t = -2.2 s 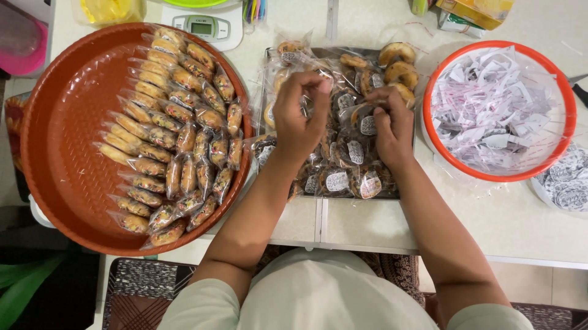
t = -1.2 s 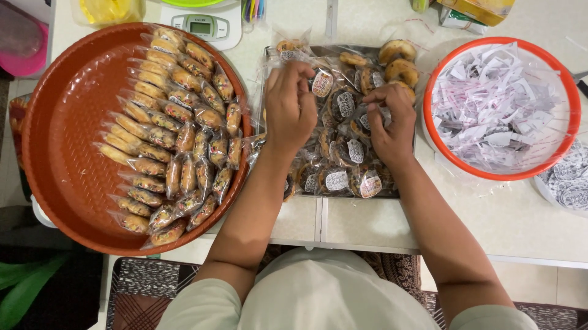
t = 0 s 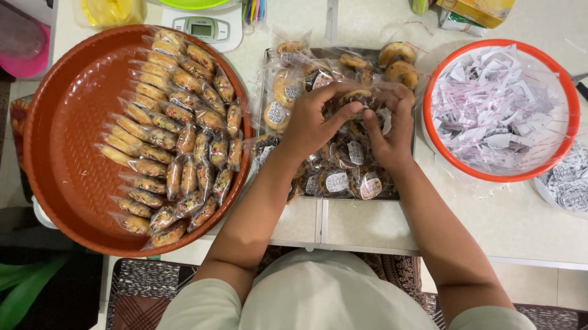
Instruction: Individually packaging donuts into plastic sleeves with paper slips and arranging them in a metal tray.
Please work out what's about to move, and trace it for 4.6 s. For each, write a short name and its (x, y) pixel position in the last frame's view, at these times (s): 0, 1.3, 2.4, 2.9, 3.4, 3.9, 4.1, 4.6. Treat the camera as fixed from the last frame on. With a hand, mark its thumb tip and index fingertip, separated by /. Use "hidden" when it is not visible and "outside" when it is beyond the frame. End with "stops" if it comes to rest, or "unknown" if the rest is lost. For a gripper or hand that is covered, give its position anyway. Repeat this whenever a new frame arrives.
chocolate donut in clear sleeve with colored label: (355, 103) (355, 122) (359, 114) (352, 113) (347, 117) (344, 119) stops
left hand: (359, 106)/(362, 88) (351, 98)/(345, 104) (351, 96)/(347, 97) (345, 96)/(343, 98) (338, 94)/(346, 95) (346, 96)/(349, 93) (347, 98)/(351, 92) (349, 102)/(346, 101)
right hand: (367, 109)/(378, 91) (387, 117)/(382, 115) (390, 109)/(387, 110) (402, 106)/(404, 100) (359, 99)/(355, 95) (352, 105)/(356, 103) (356, 103)/(351, 97) (358, 109)/(350, 100)

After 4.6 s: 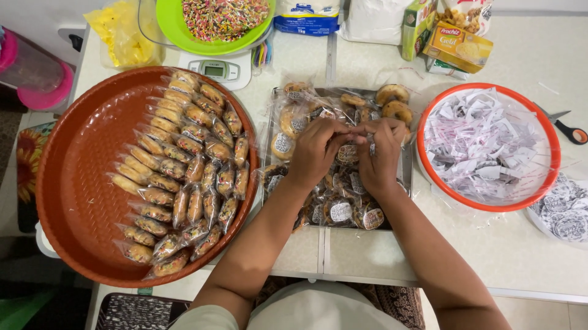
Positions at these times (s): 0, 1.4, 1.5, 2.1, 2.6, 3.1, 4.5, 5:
chocolate donut in clear sleeve with colored label: (347, 149) (340, 139) (338, 136) (342, 126) (338, 94) (327, 111) (323, 117) (322, 116)
thin clear adhesive backing strip: (356, 135) (370, 129) (402, 118) (471, 118) (476, 133) (475, 139) hidden hidden
left hand: (351, 131)/(348, 131) (329, 119)/(325, 124) (322, 117)/(320, 121) (324, 109)/(320, 106) (336, 71)/(326, 76) (333, 87)/(317, 93) (329, 96)/(317, 100) (330, 95)/(316, 100)
right hand: (360, 138)/(352, 130) (401, 131)/(403, 136) (434, 114)/(433, 125) (493, 117)/(479, 120) (495, 130)/(477, 130) (505, 137)/(478, 139) (536, 112)/(524, 110) (499, 120)/(513, 113)

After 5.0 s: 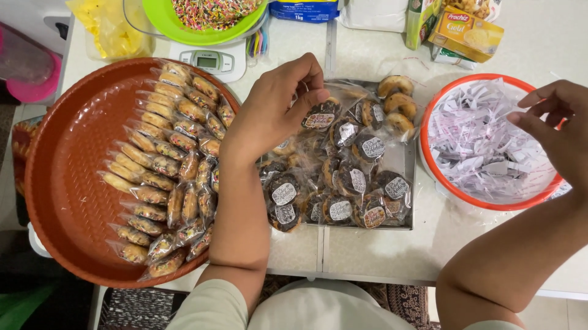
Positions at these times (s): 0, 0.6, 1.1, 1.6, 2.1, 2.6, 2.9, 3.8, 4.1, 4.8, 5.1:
chocolate donut in clear sleeve with colored label: (321, 114) (320, 114) (322, 114) (320, 114) (321, 114) (321, 114) (322, 114) (321, 115) (327, 111) (379, 101) (377, 95)
left hand: (329, 90)/(314, 96) (331, 91)/(314, 96) (330, 91)/(315, 96) (332, 90)/(314, 96) (332, 90)/(314, 97) (329, 90)/(314, 95) (330, 90)/(315, 96) (332, 90)/(315, 96) (333, 86)/(315, 95) (360, 79)/(356, 75) (355, 77)/(351, 78)
right hand: (508, 113)/(524, 106) (474, 101)/(475, 112) (460, 98)/(464, 111) (426, 100)/(425, 109) (461, 88)/(453, 67) (472, 134)/(454, 115) (467, 142)/(467, 133) (494, 143)/(486, 142) (515, 93)/(526, 90) (401, 75)/(402, 71) (407, 69)/(411, 71)

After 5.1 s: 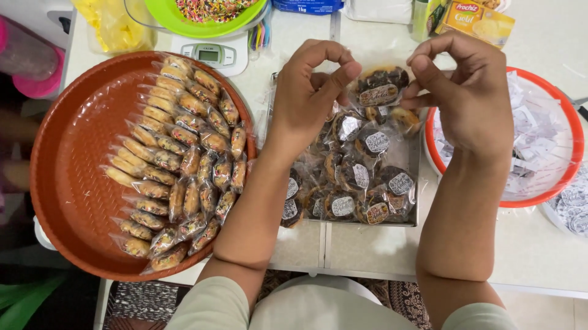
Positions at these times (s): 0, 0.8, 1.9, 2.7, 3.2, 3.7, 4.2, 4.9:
chocolate donut in clear sleeve with colored label: (380, 86) (368, 75) (363, 72) (387, 100) (420, 140) (400, 148) stops
chocolate donut in clear sleeve with white label: (373, 142) (373, 142) (373, 142) (373, 142) (373, 142) (373, 142) (369, 142) (366, 127)
left hand: (357, 67)/(354, 69) (351, 63)/(352, 69) (345, 80)/(334, 93) (384, 111)/(372, 83) (352, 141)/(368, 136) (325, 123)/(342, 107) (330, 124)/(344, 104) (340, 133)/(366, 87)
right hand: (411, 60)/(416, 62) (402, 52)/(400, 61) (393, 68)/(396, 85) (388, 130)/(393, 85) (437, 142)/(417, 128) (410, 132)/(390, 132) (401, 123)/(388, 124) (391, 112)/(378, 121)

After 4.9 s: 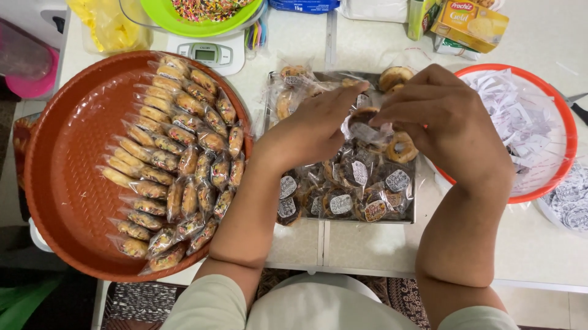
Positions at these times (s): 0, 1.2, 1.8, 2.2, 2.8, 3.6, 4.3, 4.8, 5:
chocolate donut in clear sleeve with white label: (366, 126) (368, 124) (364, 116) (359, 119) (355, 121) (354, 121) (348, 107) stops
thin clear adhesive backing strip: hidden hidden hidden hidden hidden (361, 106) (477, 82) (448, 109) (432, 112)
left hand: (338, 132)/(363, 86) (369, 99)/(352, 119) (366, 96)/(355, 106) (357, 95)/(351, 112) (361, 100)/(349, 118) (357, 107)/(347, 121) (348, 81)/(350, 90) stops
right hand: (388, 111)/(376, 120) (396, 93)/(405, 94) (386, 80)/(375, 79) (360, 102)/(366, 96) (369, 105)/(372, 108) (364, 109)/(371, 110) (492, 72)/(498, 73) (458, 111)/(456, 114) (443, 114)/(432, 116)

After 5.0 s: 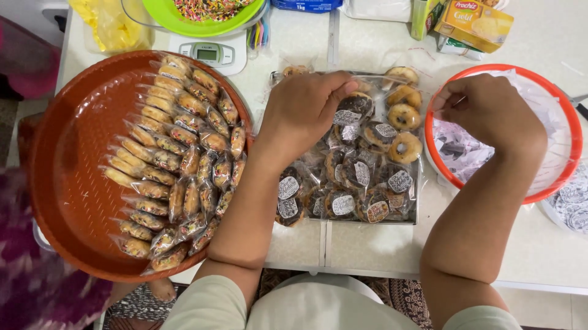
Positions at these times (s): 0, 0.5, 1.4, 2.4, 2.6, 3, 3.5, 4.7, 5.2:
chocolate donut in clear sleeve with white label: (353, 108) (354, 108) (354, 109) (356, 108) (359, 105) (360, 102) (368, 98) (379, 81) (376, 82)
thin clear adhesive backing strip: (435, 112) (441, 100) hidden hidden hidden hidden hidden hidden hidden
left hand: (351, 84)/(353, 88) (352, 85)/(355, 88) (352, 84)/(355, 86) (354, 84)/(354, 88) (355, 83)/(359, 84) (354, 74)/(358, 90) (354, 71)/(341, 87) (365, 79)/(364, 74) (356, 71)/(353, 82)
right hand: (447, 114)/(435, 116) (469, 91)/(446, 100) (534, 105)/(524, 111) (568, 95)/(561, 98) (565, 74)/(562, 68) (386, 91)/(386, 85) (395, 78)/(399, 75) (405, 61)/(403, 72) (402, 59)/(404, 73)

